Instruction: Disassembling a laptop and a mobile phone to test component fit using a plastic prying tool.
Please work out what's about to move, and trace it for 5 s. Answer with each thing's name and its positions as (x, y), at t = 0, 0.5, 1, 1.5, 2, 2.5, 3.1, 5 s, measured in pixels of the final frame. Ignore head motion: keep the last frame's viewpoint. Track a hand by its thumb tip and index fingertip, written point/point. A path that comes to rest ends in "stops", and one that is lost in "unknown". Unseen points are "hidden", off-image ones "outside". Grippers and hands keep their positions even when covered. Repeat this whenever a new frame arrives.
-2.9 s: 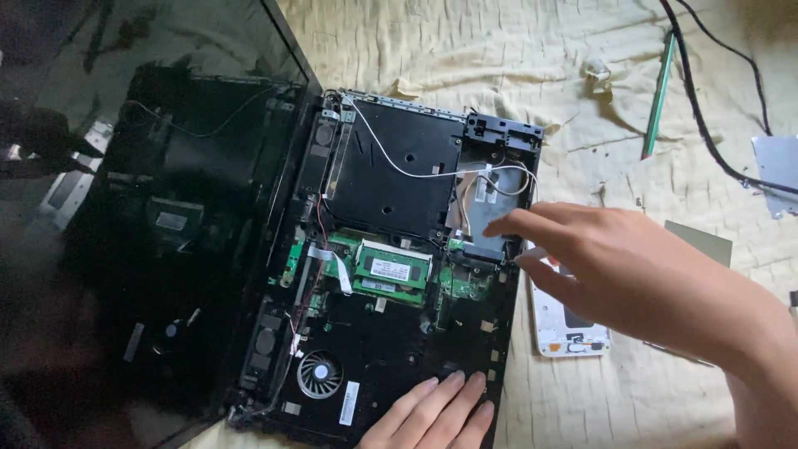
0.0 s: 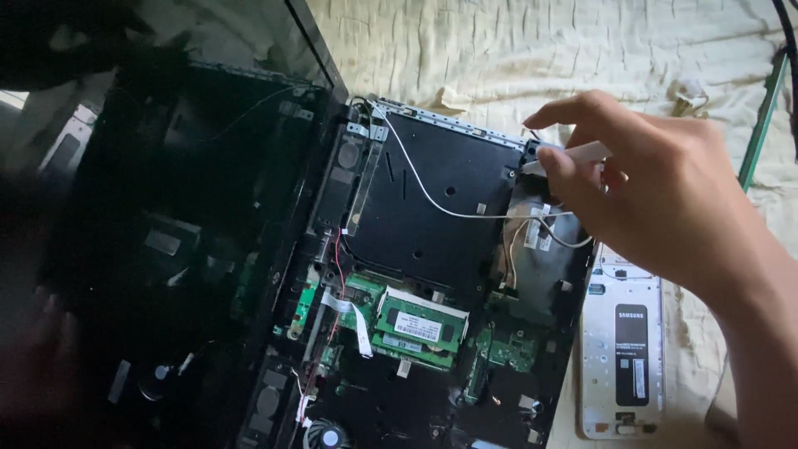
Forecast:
right hand: (550, 158)/(537, 120) (548, 154)/(535, 119) (546, 158)/(537, 119) (542, 162)/(536, 131) (541, 167)/(538, 119) (539, 168)/(534, 126) (541, 176)/(534, 134) (547, 170)/(538, 128)

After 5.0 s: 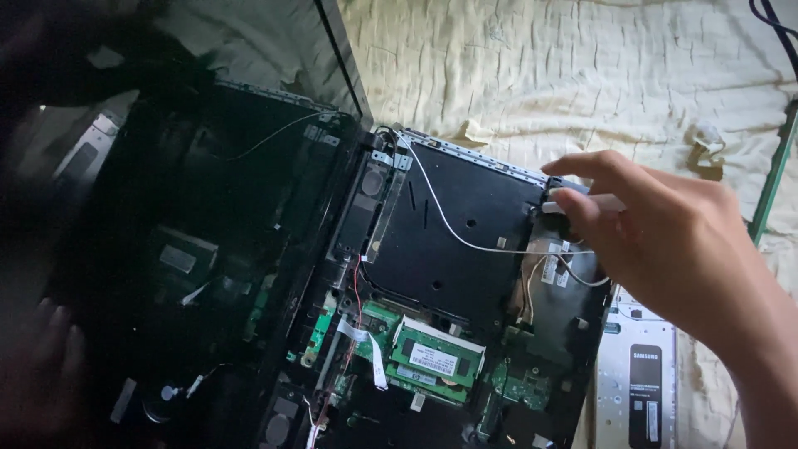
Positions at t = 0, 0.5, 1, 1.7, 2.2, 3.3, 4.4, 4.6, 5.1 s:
right hand: (566, 204)/(559, 164) (569, 194)/(551, 142) (576, 209)/(562, 141) (573, 196)/(565, 155) (576, 213)/(565, 187) (577, 219)/(575, 210) (638, 355)/(671, 353) (618, 332)/(615, 317) (651, 389)/(633, 350)

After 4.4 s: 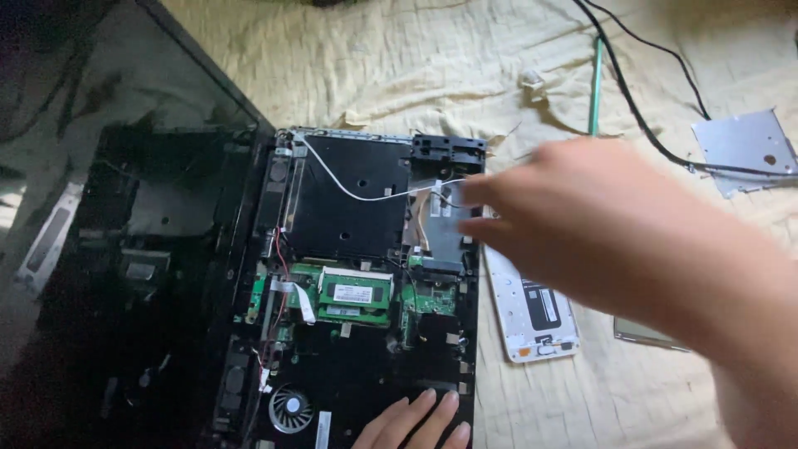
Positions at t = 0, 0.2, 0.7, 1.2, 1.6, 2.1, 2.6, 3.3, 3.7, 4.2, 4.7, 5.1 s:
white pen-shaped precision tool: hidden hidden hidden hidden hidden hidden hidden hidden hidden hidden (479, 271) (641, 228)
right hand: (471, 232)/(501, 228) (458, 221)/(457, 212) (493, 258)/(481, 236) (492, 259)/(480, 246) (482, 276)/(473, 260) (464, 266)/(470, 252) (466, 278)/(472, 265) (479, 280)/(451, 244) (471, 274)/(444, 248) (471, 281)/(443, 260) (476, 279)/(440, 251) (588, 241)/(602, 269)

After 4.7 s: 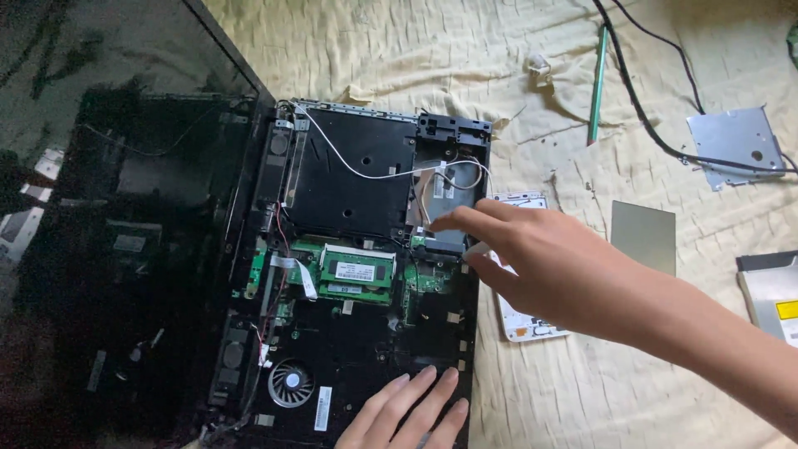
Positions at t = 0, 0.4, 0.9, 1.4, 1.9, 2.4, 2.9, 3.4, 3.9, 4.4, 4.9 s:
white pen-shaped precision tool: (476, 251) (634, 208) (597, 258) (614, 246) (532, 272) (517, 275) (525, 287) (508, 298) (594, 178) (470, 238) (480, 240)
white Samsung phone frame: (526, 267) (526, 267) (545, 278) (549, 254) (471, 275) (467, 274) (469, 275) (453, 281) (445, 283) (443, 289) (445, 289)
left hand: (447, 431)/(464, 401) (453, 426)/(466, 399) (471, 442)/(474, 407) (396, 334)/(410, 298) (407, 355)/(419, 318) (404, 365)/(416, 332) (407, 363)/(415, 335) (404, 350)/(407, 328) (431, 390)/(441, 349) (433, 391)/(448, 324) (432, 387)/(447, 324)
right hand: (474, 259)/(438, 231) (584, 221)/(596, 249) (554, 275)/(583, 285) (567, 256)/(563, 271) (491, 282)/(495, 298) (491, 277)/(497, 309) (491, 301)/(494, 323) (473, 307)/(495, 342) (558, 198)/(570, 212) (477, 232)/(500, 229) (489, 222)/(507, 225)

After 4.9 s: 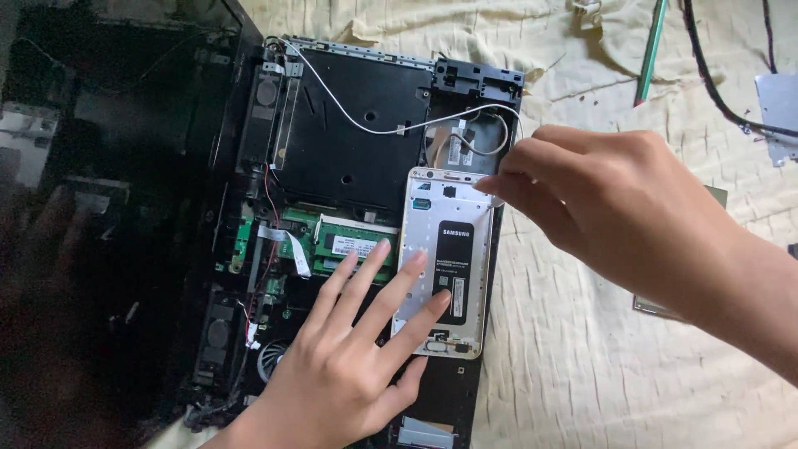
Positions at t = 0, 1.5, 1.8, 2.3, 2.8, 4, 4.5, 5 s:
white pen-shaped precision tool: (489, 207) hidden (619, 125) (712, 104) (686, 137) (627, 192) (587, 229) (578, 252)
left hand: (424, 364)/(444, 299) (422, 359)/(432, 272) (419, 363)/(434, 275) (419, 367)/(433, 277) (419, 360)/(436, 275) (424, 366)/(439, 287) (417, 368)/(428, 295) (382, 343)/(394, 327)
right hand: (500, 186)/(522, 190) (491, 183)/(507, 181) (568, 117)/(582, 116) (673, 66)/(692, 117) (661, 127)/(662, 120) (596, 205)/(589, 203) (547, 250)/(546, 246) (544, 283)/(556, 252)

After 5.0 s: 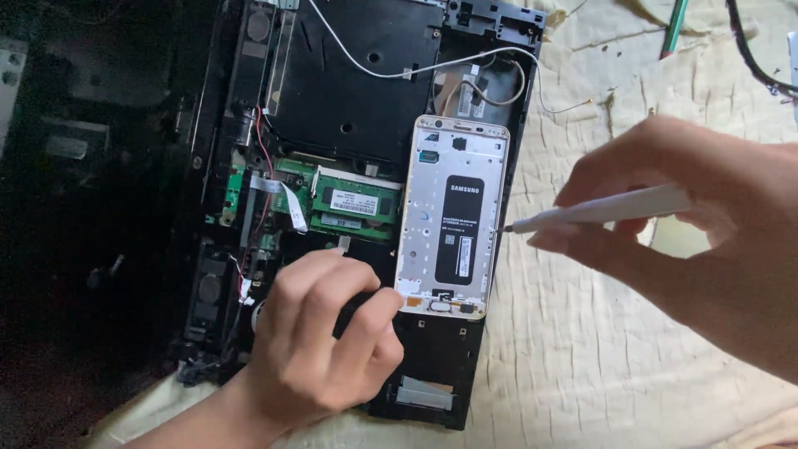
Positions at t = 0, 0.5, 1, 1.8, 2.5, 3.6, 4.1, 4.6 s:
white pen-shaped precision tool: (605, 210) (534, 232) (490, 191) (525, 129) (514, 130) (512, 133) (508, 130) (500, 155)
white Samsung phone frame: (451, 217) (453, 219) (447, 220) (445, 212) (447, 213) (446, 214) (442, 214) (429, 211)
left hand: (380, 305)/(394, 289) (385, 287)/(376, 216) (406, 302)/(406, 224) (406, 307)/(408, 227) (409, 304)/(414, 232) (408, 307)/(415, 232) (403, 306)/(410, 234) (374, 277)/(371, 231)
right hand: (562, 244)/(579, 209) (553, 250)/(555, 234) (519, 203)/(528, 198) (505, 150)/(507, 141) (501, 151)/(505, 144) (506, 148)/(503, 140) (500, 147)/(503, 139) (459, 187)/(465, 170)

